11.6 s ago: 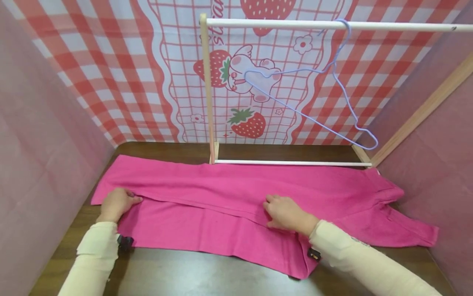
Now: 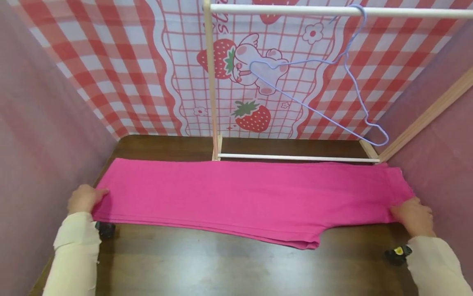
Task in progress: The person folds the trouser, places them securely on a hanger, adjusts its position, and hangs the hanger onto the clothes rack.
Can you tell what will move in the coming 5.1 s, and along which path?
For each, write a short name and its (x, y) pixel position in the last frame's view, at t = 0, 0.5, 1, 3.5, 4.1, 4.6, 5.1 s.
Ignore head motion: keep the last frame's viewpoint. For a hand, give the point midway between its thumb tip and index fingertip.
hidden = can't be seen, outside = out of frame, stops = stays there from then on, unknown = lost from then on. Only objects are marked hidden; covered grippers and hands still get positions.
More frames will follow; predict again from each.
left hand: (103, 193) (106, 194) (106, 198) (117, 175) (109, 179) (129, 180) (143, 180)
right hand: (407, 205) (406, 205) (395, 210) (254, 192) (343, 185) (324, 183) (210, 192)

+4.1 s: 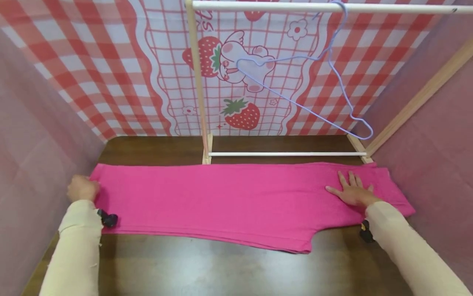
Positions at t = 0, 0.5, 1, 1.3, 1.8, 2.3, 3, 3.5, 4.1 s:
left hand: (97, 183) (118, 182) (132, 183) (132, 184) (129, 184) (130, 189) stops
right hand: (332, 179) (313, 178) (201, 191) (255, 189) (345, 197) (324, 198) (249, 211) (322, 211) unknown

